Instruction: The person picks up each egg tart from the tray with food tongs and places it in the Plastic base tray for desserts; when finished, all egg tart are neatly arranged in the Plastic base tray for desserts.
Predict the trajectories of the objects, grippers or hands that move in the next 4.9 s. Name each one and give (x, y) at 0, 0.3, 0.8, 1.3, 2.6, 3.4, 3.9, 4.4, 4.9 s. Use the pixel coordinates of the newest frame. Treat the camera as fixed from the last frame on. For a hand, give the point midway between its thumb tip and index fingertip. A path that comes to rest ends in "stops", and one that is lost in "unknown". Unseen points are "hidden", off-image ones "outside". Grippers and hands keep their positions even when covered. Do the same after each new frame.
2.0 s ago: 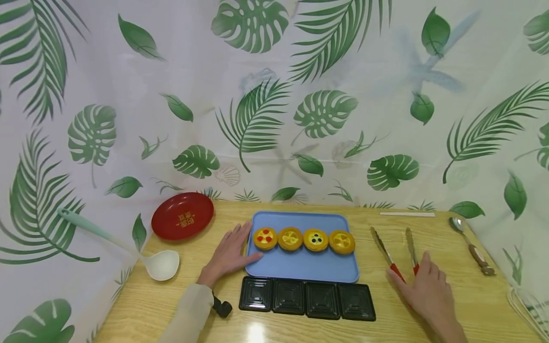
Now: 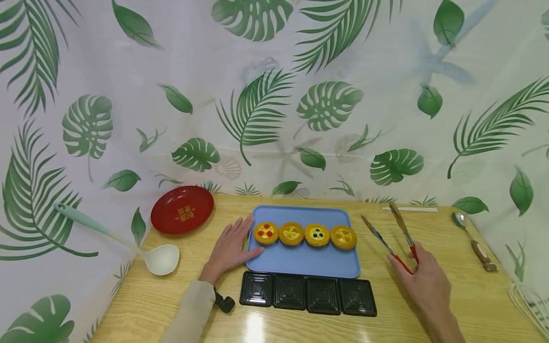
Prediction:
red-handled metal tongs: (405, 252) (405, 253) (394, 255) (383, 260) (382, 256) (388, 251) (368, 260) (337, 280) (307, 290)
egg tart with yellow fruit wedges: (343, 237) (343, 237) (343, 237) (343, 237) (345, 234) (346, 225) (321, 237) (290, 263) (261, 281)
right hand: (395, 249) (395, 252) (389, 255) (378, 256) (379, 255) (386, 251) (363, 257) (334, 272) (307, 282)

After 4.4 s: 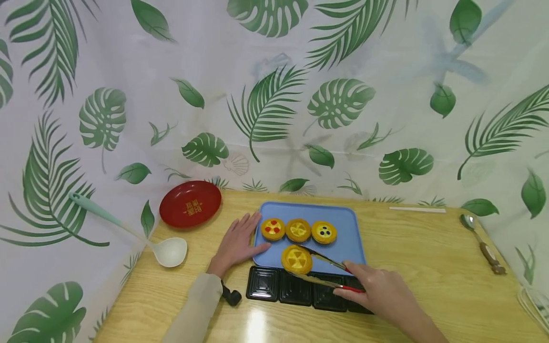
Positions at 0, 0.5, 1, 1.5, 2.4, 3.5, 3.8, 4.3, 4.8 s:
red-handled metal tongs: (344, 277) (313, 287) (307, 287) (308, 287) (329, 271) (361, 254) stops
egg tart with yellow fruit wedges: (297, 260) (267, 277) (263, 279) stops
right hand: (341, 270) (313, 279) (308, 278) (310, 279) (328, 264) (359, 250) (358, 250) (355, 247) (356, 246)

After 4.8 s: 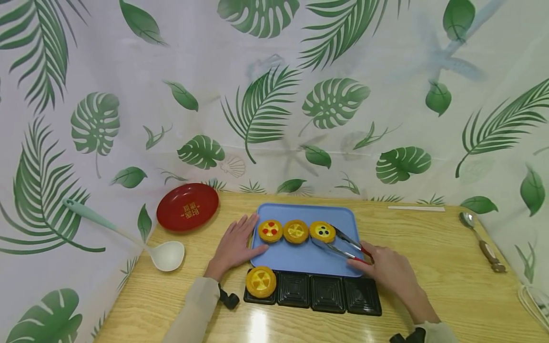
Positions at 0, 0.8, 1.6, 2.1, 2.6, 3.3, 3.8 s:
red-handled metal tongs: (359, 252) (357, 250) (353, 280) (341, 299) (340, 301) (341, 299) (347, 287)
egg tart with blueberries: (323, 232) (318, 229) (305, 259) (293, 284) stops
right hand: (354, 246) (355, 245) (349, 271) (338, 289) (338, 290) (340, 289) (345, 279)

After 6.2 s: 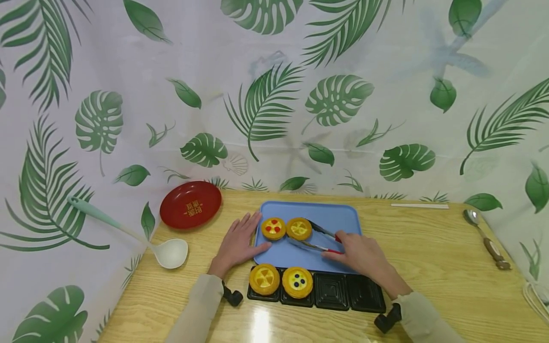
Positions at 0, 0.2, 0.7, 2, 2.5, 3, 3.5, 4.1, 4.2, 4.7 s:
red-handled metal tongs: (332, 244) (332, 244) (337, 243) (380, 293) (376, 307) (376, 309) (376, 306) (369, 285) (369, 279) (356, 261)
darker egg tart with greenish fruit pieces: (299, 230) (300, 229) (302, 229) (332, 268) (332, 283) stops
right hand: (335, 244) (335, 244) (339, 245) (375, 289) (373, 302) (371, 303) (371, 302) (367, 284) (367, 279) (357, 262)

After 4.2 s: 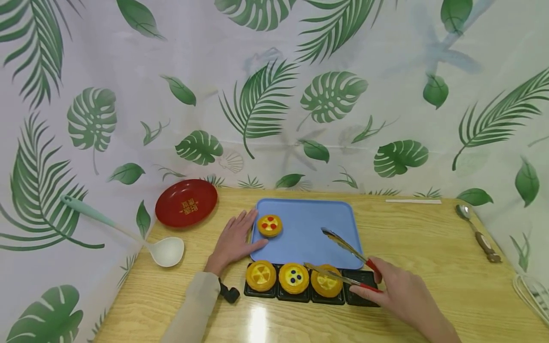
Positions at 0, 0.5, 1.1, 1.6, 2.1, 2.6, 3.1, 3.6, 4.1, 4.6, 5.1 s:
red-handled metal tongs: (364, 273) (352, 256) (324, 239) (307, 229) (304, 229) (303, 229) (315, 227) (344, 236) (374, 252) (402, 286) (411, 314)
egg tart with red strawberries: (270, 226) (270, 226) (270, 226) (270, 226) (271, 225) (272, 224) (281, 220) (305, 223) (330, 233) (355, 255) (366, 278)
right hand: (362, 274) (352, 258) (327, 241) (313, 232) (309, 231) (310, 231) (320, 231) (347, 241) (372, 256) (397, 287) (409, 313)

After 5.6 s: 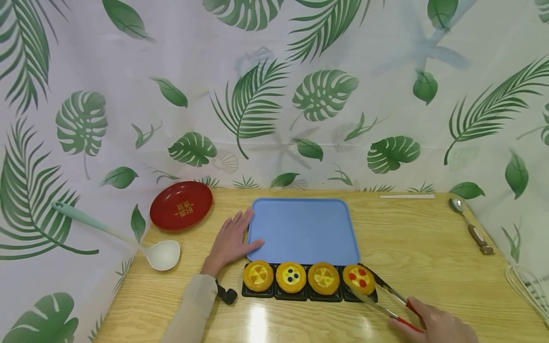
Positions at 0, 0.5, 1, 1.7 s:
red-handled metal tongs: (402, 312) (405, 306) (421, 263) (399, 245)
right hand: (399, 308) (401, 304) (412, 263) (395, 245)

